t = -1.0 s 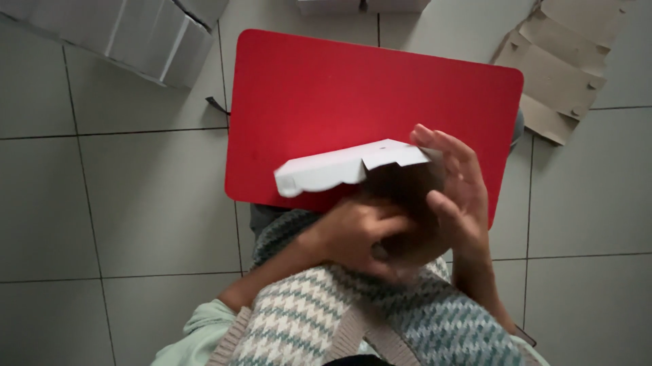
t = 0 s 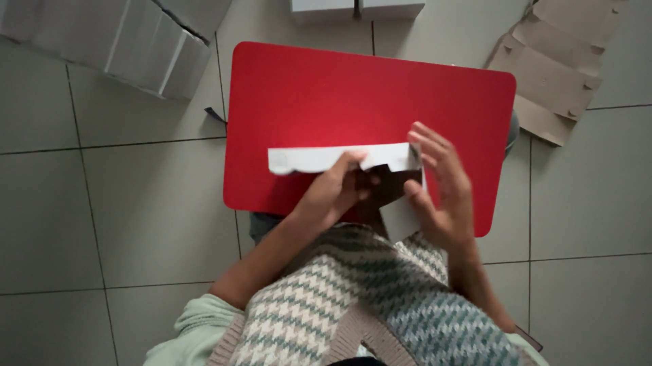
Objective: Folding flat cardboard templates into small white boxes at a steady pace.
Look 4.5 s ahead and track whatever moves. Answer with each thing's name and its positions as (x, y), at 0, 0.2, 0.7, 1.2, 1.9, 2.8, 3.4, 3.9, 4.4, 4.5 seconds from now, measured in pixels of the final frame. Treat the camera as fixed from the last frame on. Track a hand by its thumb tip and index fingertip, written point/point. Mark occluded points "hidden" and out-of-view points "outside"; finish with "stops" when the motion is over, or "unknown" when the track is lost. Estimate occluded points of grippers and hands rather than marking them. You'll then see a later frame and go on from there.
white cardboard box: (375, 178) (377, 173) (370, 167) (370, 168) (368, 168) (366, 167) (364, 170) (364, 158) (365, 149) (367, 148)
left hand: (362, 145)/(377, 160) (372, 163)/(376, 168) (366, 175)/(372, 165) (368, 170)/(378, 156) (386, 171)/(385, 177) (378, 192)/(382, 162) (383, 184)/(379, 161) (384, 174)/(390, 157) (385, 171)/(385, 151) (383, 171)/(382, 150)
right hand: (401, 184)/(409, 137) (404, 174)/(414, 146) (377, 175)/(397, 153) (377, 170)/(402, 155) (392, 163)/(396, 163) (374, 171)/(372, 145) (376, 191)/(382, 144) (400, 172)/(408, 175) (400, 165)/(409, 173) (399, 165)/(407, 173)

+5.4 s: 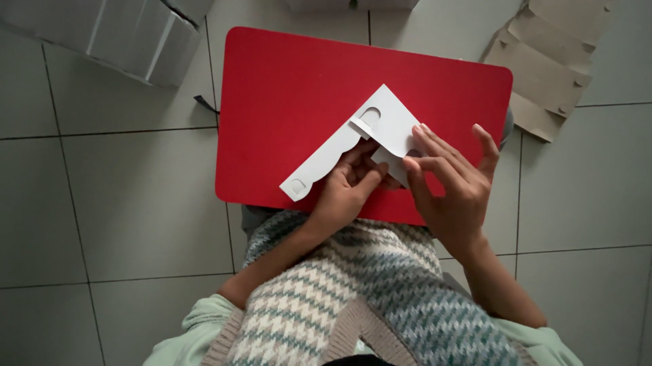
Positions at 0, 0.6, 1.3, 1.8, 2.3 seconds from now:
white cardboard box: (367, 138) (358, 141) (367, 144) (383, 177) (361, 146)
left hand: (388, 172)/(381, 140) (382, 162)/(381, 144) (245, 207)/(265, 191) (367, 181)/(367, 132) (347, 159)/(361, 155)
right hand: (402, 159)/(408, 164) (394, 166)/(402, 168) (457, 137)/(441, 126) (403, 140)/(414, 117) (370, 208)/(362, 163)

